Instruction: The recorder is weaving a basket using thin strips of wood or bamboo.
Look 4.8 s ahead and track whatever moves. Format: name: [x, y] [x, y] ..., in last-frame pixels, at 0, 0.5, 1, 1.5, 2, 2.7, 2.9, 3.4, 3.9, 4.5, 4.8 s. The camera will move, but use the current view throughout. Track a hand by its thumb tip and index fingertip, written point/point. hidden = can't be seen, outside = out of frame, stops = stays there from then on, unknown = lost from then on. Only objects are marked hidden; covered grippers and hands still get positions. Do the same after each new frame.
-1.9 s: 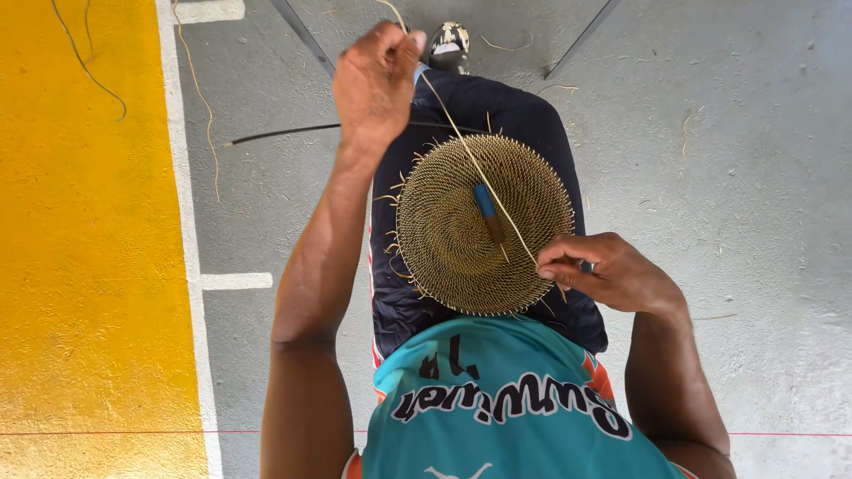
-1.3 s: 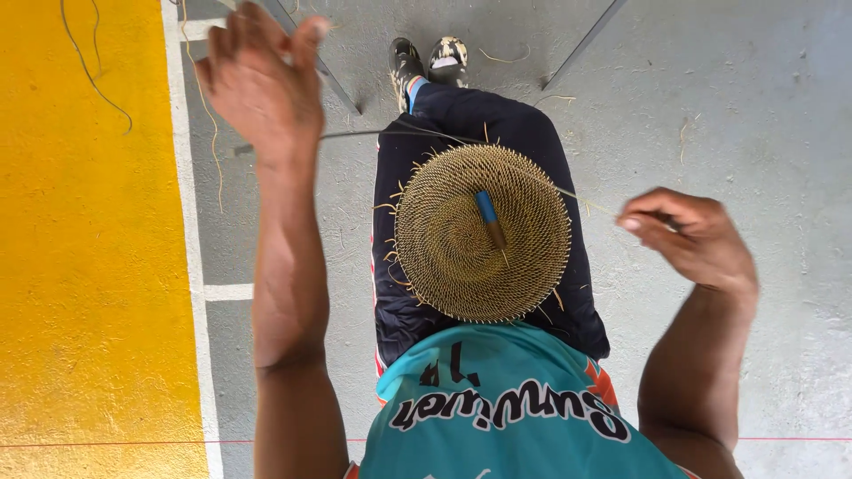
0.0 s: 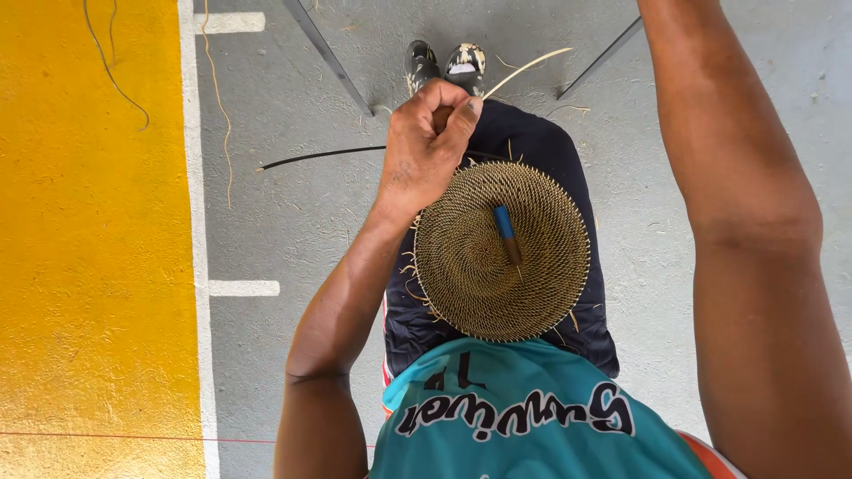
pale weaving strip: [473, 105] [489, 99] [543, 136] [545, 149] [531, 150] [533, 160] [533, 162] [529, 157] [515, 141] [520, 150] [521, 149]
small knife: hidden hidden [572, 126] [573, 133] [574, 138] [576, 140] [579, 143] [549, 177] [573, 151] stops
left hand: [469, 106]/[470, 118] [485, 101]/[491, 106] [536, 136]/[536, 147] [534, 153]/[536, 165] [518, 150]/[524, 162] [517, 164]/[520, 178] [514, 165]/[519, 178] [523, 161]/[516, 167] [511, 150]/[501, 147] [522, 163]/[517, 150] [517, 160]/[513, 146]

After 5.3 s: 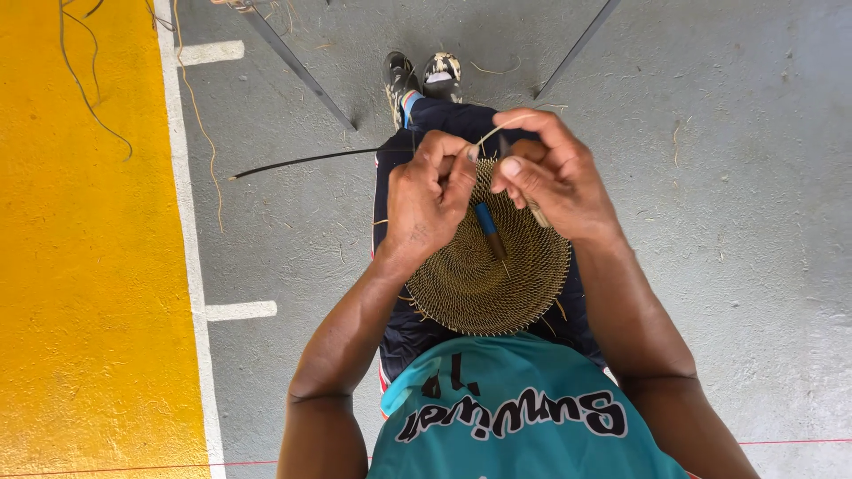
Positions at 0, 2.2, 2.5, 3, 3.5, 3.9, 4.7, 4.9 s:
round woven basket: [487, 246] [487, 246] [487, 246] [465, 226] [466, 214] [473, 230] [479, 227] [480, 227]
pale weaving strip: [479, 142] [450, 113] [476, 112] [441, 148] [538, 75] [526, 79] [530, 76] [532, 75]
left hand: [469, 150]/[462, 154] [448, 110]/[438, 108] [473, 106]/[461, 100] [454, 149]/[446, 135] [443, 148]/[449, 135] [459, 164]/[455, 158] [463, 168]/[457, 156] [465, 170]/[459, 156]
right hand: [510, 157]/[502, 127] outside/[549, 3] [492, 114]/[496, 112] [484, 201]/[487, 197] [499, 113]/[505, 106] [492, 125]/[497, 121] [491, 144]/[493, 141] [490, 149]/[490, 147]

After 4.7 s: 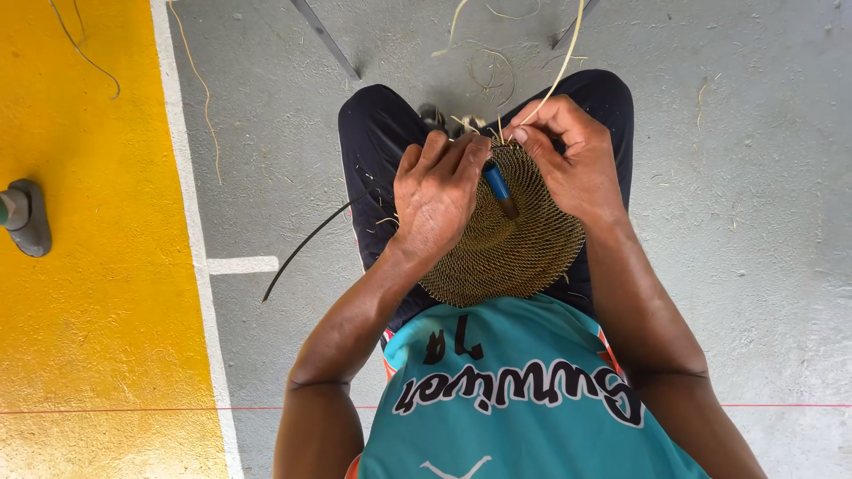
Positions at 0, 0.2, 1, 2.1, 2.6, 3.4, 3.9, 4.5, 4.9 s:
pale weaving strip: [571, 47] [574, 46] [564, 55] [555, 58] [550, 55] [553, 51] [557, 58] [526, 68] [526, 68]
left hand: [484, 155]/[479, 142] [487, 157]/[481, 142] [508, 146]/[504, 141] [508, 147]/[504, 141] [507, 147]/[504, 141] [503, 148]/[501, 142] [509, 149]/[506, 143] [474, 161]/[469, 142] [479, 146]/[473, 141]
right hand: [518, 127]/[521, 124] [517, 132]/[517, 130] [518, 141]/[517, 140] [517, 143]/[517, 144] [517, 138]/[516, 140] [514, 139]/[513, 142] [514, 147]/[515, 146] [537, 151]/[542, 145] [524, 158]/[531, 145]

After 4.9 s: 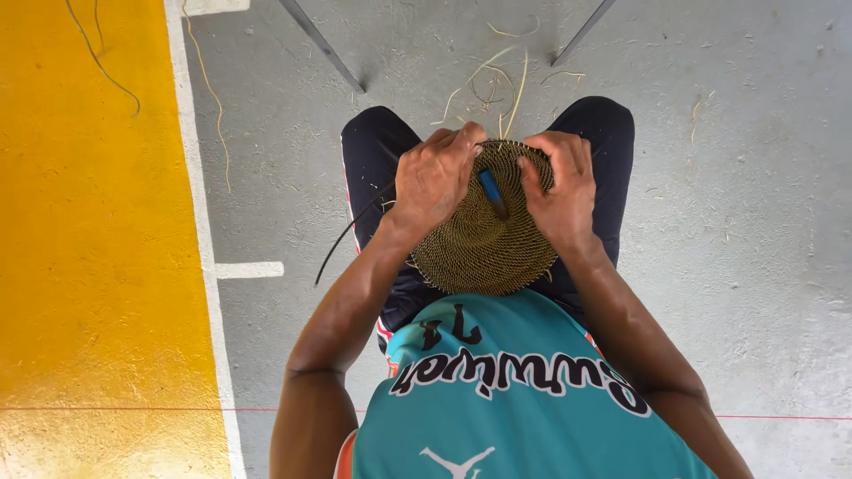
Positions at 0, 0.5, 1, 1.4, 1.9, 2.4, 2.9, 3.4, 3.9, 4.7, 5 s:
round woven basket: [482, 217] [491, 217] [496, 222] [495, 223] [493, 217] [494, 219] [495, 220] [496, 219] [497, 218] [503, 220] [498, 213]
pale weaving strip: [523, 75] [519, 98] [499, 167] [570, 162] [546, 162] [539, 162] [540, 163] [529, 143] [516, 117] [480, 195] [468, 164]
left hand: [479, 145]/[474, 140] [480, 144]/[476, 140] [482, 147]/[478, 140] [472, 156]/[499, 132] [475, 155]/[496, 135] [473, 159]/[496, 138] [475, 158]/[496, 137] [475, 151]/[484, 139] [479, 154]/[488, 138] [486, 155]/[487, 145] [470, 149]/[482, 135]
right hand: [523, 158]/[530, 144] [492, 180]/[499, 183] [469, 237]/[469, 239] [597, 102]/[611, 76] [528, 113]/[532, 105] [521, 118]/[521, 112] [518, 121]/[517, 115] [506, 133]/[510, 136] [502, 175]/[500, 174] [463, 262]/[470, 263] [454, 246]/[453, 252]

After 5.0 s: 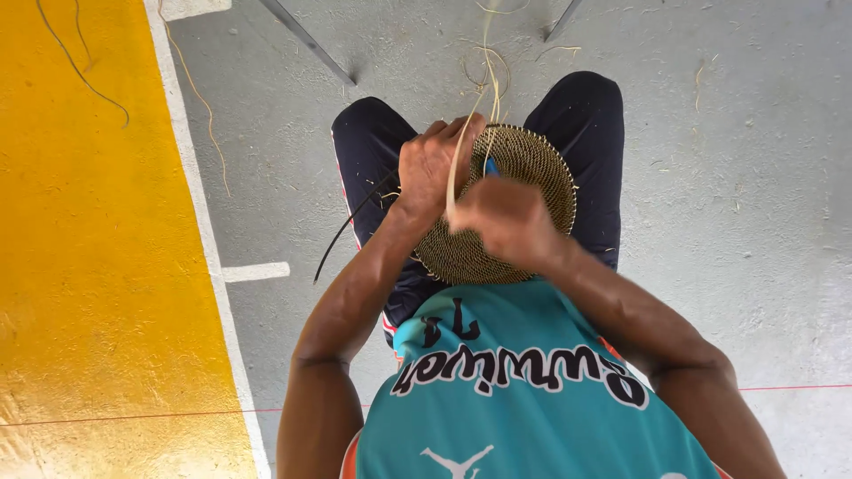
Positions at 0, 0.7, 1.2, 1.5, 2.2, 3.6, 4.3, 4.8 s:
pale weaving strip: [457, 154] [418, 194] [455, 213] [410, 221] [446, 155] [455, 175] [544, 169] [559, 148]
left hand: [462, 140]/[473, 125] [474, 135]/[474, 124] [473, 144]/[473, 132] [466, 139]/[475, 125] [464, 138]/[472, 121] [450, 122]/[461, 101] [473, 149]/[481, 132] [475, 148]/[479, 132]
right hand: [448, 239]/[446, 245] [492, 160]/[493, 152] [501, 193]/[494, 197] [501, 210]/[493, 214] [493, 188]/[504, 159] [438, 313]/[441, 311] [506, 119]/[503, 110] [506, 120]/[506, 118]

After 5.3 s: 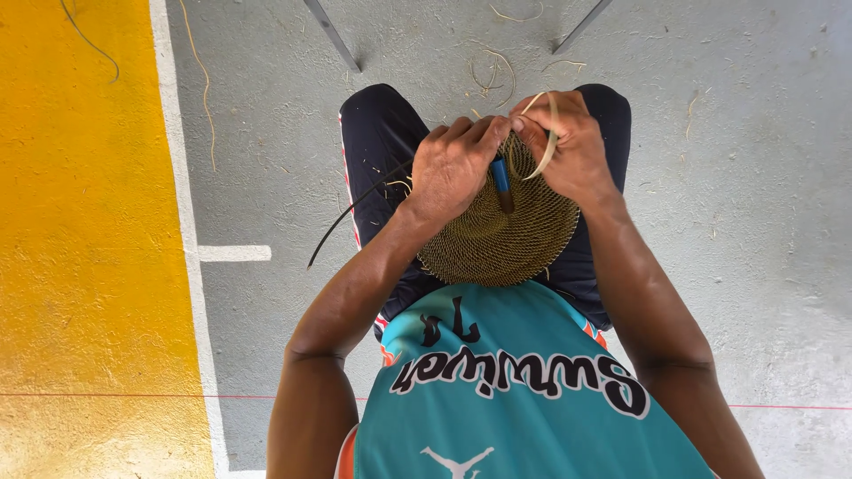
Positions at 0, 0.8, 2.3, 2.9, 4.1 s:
pale weaving strip: [551, 144] [608, 135] [598, 214] [543, 199] [474, 98]
right hand: [516, 118]/[516, 115] [544, 182]/[550, 149] [545, 105]/[551, 96] [484, 247]/[483, 241] [500, 215]/[522, 167]

